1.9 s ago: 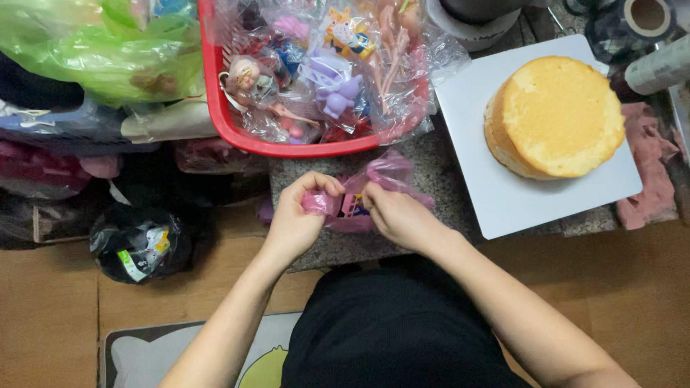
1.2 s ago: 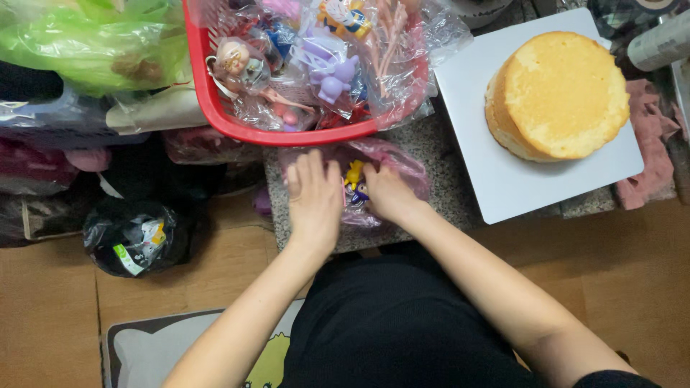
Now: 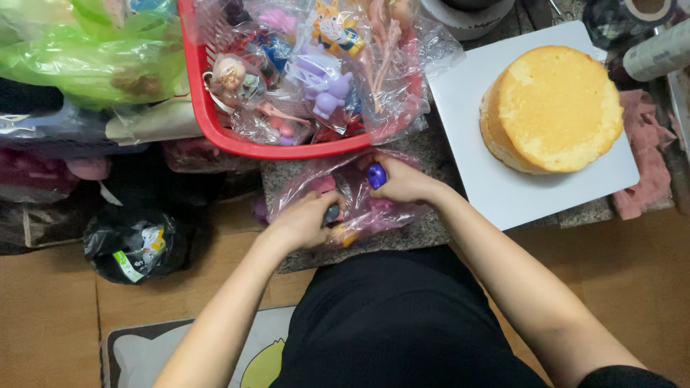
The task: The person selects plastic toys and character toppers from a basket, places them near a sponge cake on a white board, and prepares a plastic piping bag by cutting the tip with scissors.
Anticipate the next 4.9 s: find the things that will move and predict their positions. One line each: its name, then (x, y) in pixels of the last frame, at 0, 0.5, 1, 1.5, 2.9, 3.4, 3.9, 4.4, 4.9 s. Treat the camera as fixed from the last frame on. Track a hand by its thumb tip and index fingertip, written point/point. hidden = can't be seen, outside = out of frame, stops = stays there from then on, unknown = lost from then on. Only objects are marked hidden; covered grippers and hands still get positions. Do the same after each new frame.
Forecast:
pink plastic bag: (345, 200) (353, 204) (367, 213) (385, 233) (385, 233) (385, 233) (385, 233) (398, 224) (375, 225)
purple bunny figurine: (376, 175) (395, 173) (398, 184) (408, 182) (432, 152) (398, 151) (321, 173) (278, 166) (267, 165)
yellow bunny figurine: (343, 234) (343, 221) (343, 207) (335, 166) (365, 173) (339, 150) (288, 175) (231, 167) (218, 163)
pink figurine: hidden (387, 198) (401, 218) hidden (368, 151) (366, 136) (311, 144) (255, 128) (242, 123)
gray figurine: (332, 212) (332, 209) (332, 205) (326, 207) (344, 192) (350, 197) (308, 213) (253, 204) (245, 202)
left hand: (334, 235)/(340, 206) (344, 222)/(346, 217) (349, 227)/(345, 198) (339, 175)/(348, 153) (380, 186)/(374, 157) (321, 146)/(358, 137) (271, 172)/(289, 149) (221, 160)/(235, 139) (209, 156)/(219, 134)
right hand: (370, 194)/(360, 165) (387, 183)/(384, 180) (386, 206)/(382, 190) (381, 188)/(403, 163) (403, 159)/(428, 123) (382, 163)/(403, 114) (314, 188)/(332, 125) (399, 281)/(369, 206) (387, 220)/(374, 206)

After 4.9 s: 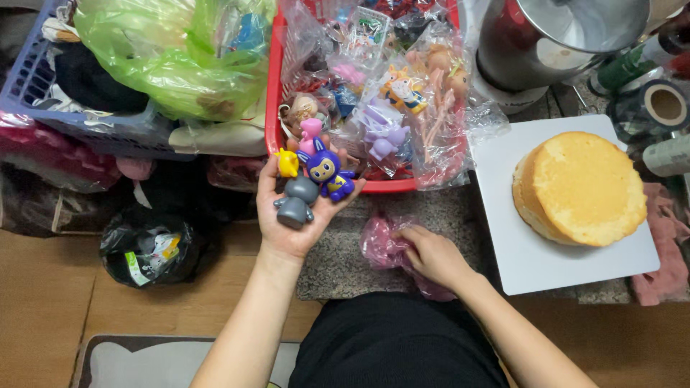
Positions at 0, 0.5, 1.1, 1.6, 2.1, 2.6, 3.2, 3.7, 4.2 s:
pink plastic bag: (399, 248) (390, 50) outside outside outside outside outside hidden hidden
purple bunny figurine: (327, 171) (285, 184) (329, 177) (370, 175) (366, 152) (369, 163) (480, 217) outside (624, 160)
yellow bunny figurine: (287, 163) (245, 181) (292, 168) (336, 157) (332, 132) (339, 145) (460, 189) (674, 233) (609, 149)
pink figurine: (310, 135) (260, 149) (312, 140) (361, 136) (357, 117) (360, 129) (484, 180) outside hidden
gray figurine: (296, 202) (258, 218) (300, 207) (344, 204) (338, 181) (340, 189) (433, 229) (631, 268) (597, 175)
red basket of wrapped toys: (367, 84) (367, 84) (367, 84) (358, 66) (372, 7) (372, 9) (348, 15) stops
left hand: (276, 157)/(290, 140) (231, 178)/(242, 158) (276, 162)/(295, 147) (309, 152)/(349, 142) (307, 126)/(345, 120) (317, 137)/(349, 131) (447, 173)/(473, 180) (673, 223)/(682, 232) (611, 140)/(604, 147)
right hand: (405, 249)/(395, 233) (434, 22)/(428, 8) (389, 217)/(379, 216) (383, 175)/(375, 168) (388, 107)/(375, 106) (394, 78)/(361, 74) (491, 200)/(496, 175) outside (655, 183)/(639, 172)

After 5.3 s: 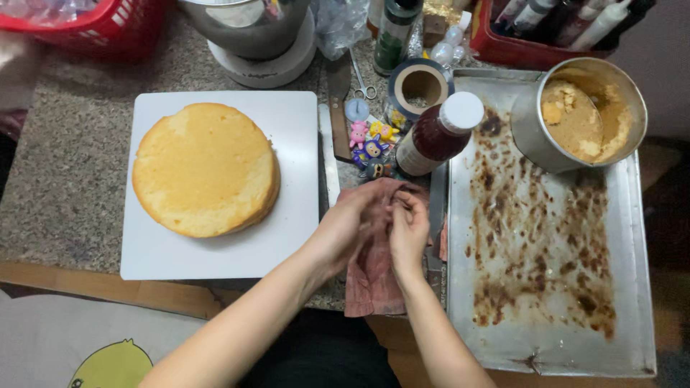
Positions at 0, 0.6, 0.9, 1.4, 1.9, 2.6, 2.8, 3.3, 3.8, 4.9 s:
red basket of baking supplies with green bag: hidden hidden hidden hidden (336, 307) (364, 291) (353, 285) (359, 310) (360, 318) outside
translucent piping bag: hidden hidden hidden hidden hidden hidden hidden (393, 352) (393, 352) outside
left hand: (370, 193)/(392, 187) (184, 304)/(222, 286) (122, 344)/(150, 325) (59, 352)/(76, 332) (109, 373)/(129, 354) outside/(271, 370) (286, 387)/(296, 371) outside/(318, 381) (332, 375)/(332, 351) outside
right hand: (397, 205)/(397, 195) (251, 284)/(248, 285) (224, 321)/(222, 315) (188, 352)/(190, 323) (295, 330)/(302, 342) (410, 283)/(405, 280) (401, 268)/(399, 266) (358, 342)/(353, 335) (362, 369)/(359, 362) outside

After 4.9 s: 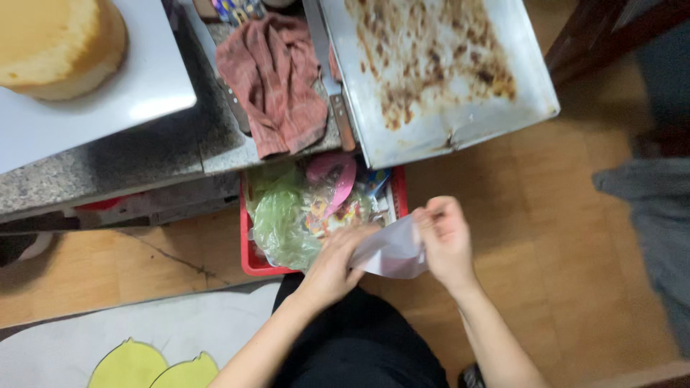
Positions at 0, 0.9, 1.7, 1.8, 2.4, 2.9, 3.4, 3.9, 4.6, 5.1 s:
translucent piping bag: (390, 250) (377, 95) (373, 53) (373, 53) (373, 53) (373, 53) (373, 53) (373, 53) hidden hidden
red basket of topper packets: hidden hidden hidden hidden hidden hidden hidden (149, 226) outside outside
left hand: (369, 265)/(373, 229) (334, 51)/(337, 60) (288, 81)/(281, 63) (274, 107)/(267, 89) (121, 221)/(125, 211) (115, 205)/(124, 199) (109, 180)/(123, 170) (146, 274)/(153, 269) outside outside
right hand: (421, 212)/(428, 210) (437, 88)/(456, 68) (365, 91)/(368, 89) (340, 109)/(342, 104) (165, 187)/(170, 185) (76, 180)/(39, 153) (69, 181)/(38, 153) (69, 181)/(36, 152) (74, 174)/(42, 142) outside

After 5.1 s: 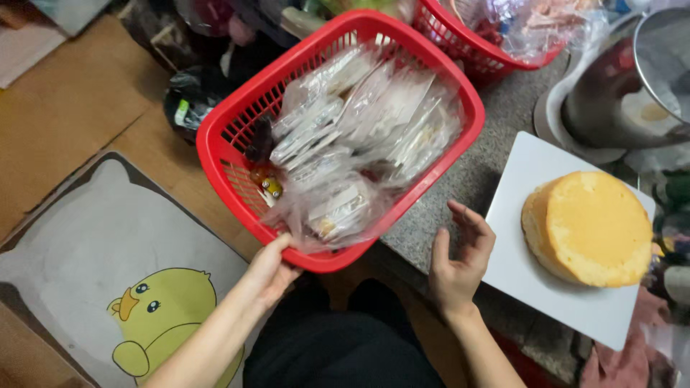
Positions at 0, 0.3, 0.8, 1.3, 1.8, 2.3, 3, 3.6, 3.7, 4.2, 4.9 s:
red basket of topper packets: (340, 140) (345, 114) (349, 117) (348, 105) stops
clear plastic bag of decorations: (334, 210) (334, 210) (342, 180) (353, 187) (342, 173) (346, 183) (321, 184) (318, 184) (317, 183) (320, 180) (326, 208)
left hand: (296, 237)/(305, 230) (312, 217)/(322, 216) (309, 224)/(317, 220) (282, 222)/(267, 207) (298, 176)/(309, 153) (318, 207)/(331, 192) (314, 149)/(318, 142) (308, 154)/(319, 147) (307, 150)/(316, 142) (316, 146)/(315, 146) (365, 218)/(375, 191)
right hand: (438, 230)/(464, 210) (394, 218)/(431, 179) (404, 186)/(423, 156) (430, 192)/(439, 160) (380, 186)/(385, 166) (381, 170)/(382, 158) (340, 179)/(333, 169) (338, 176)/(334, 167) (338, 175)/(334, 165) (339, 171)/(337, 164) (405, 170)/(398, 162)

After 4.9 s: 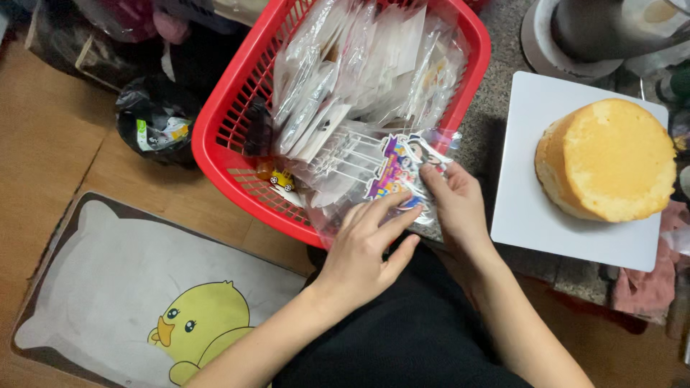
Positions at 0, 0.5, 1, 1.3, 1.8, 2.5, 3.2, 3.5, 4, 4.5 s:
cartoon birthday topper packet: (388, 170) (401, 199) (393, 171) (390, 180) (392, 202) (552, 202) (675, 210) (646, 188) (646, 188) hidden
left hand: (413, 237)/(414, 206) (367, 190)/(374, 176) (362, 185)/(358, 171) (362, 184)/(360, 169) (368, 203)/(370, 190) (438, 214)/(442, 178) (635, 259)/(630, 228) (603, 235)/(592, 204) (428, 179)/(422, 149) (280, 151)/(281, 131)
right hand: (427, 166)/(415, 158) (454, 154)/(440, 147) (434, 173)/(429, 153) (436, 177)/(431, 159) (445, 208)/(431, 198) (628, 237)/(622, 219) outside outside outside (510, 172)/(508, 166)

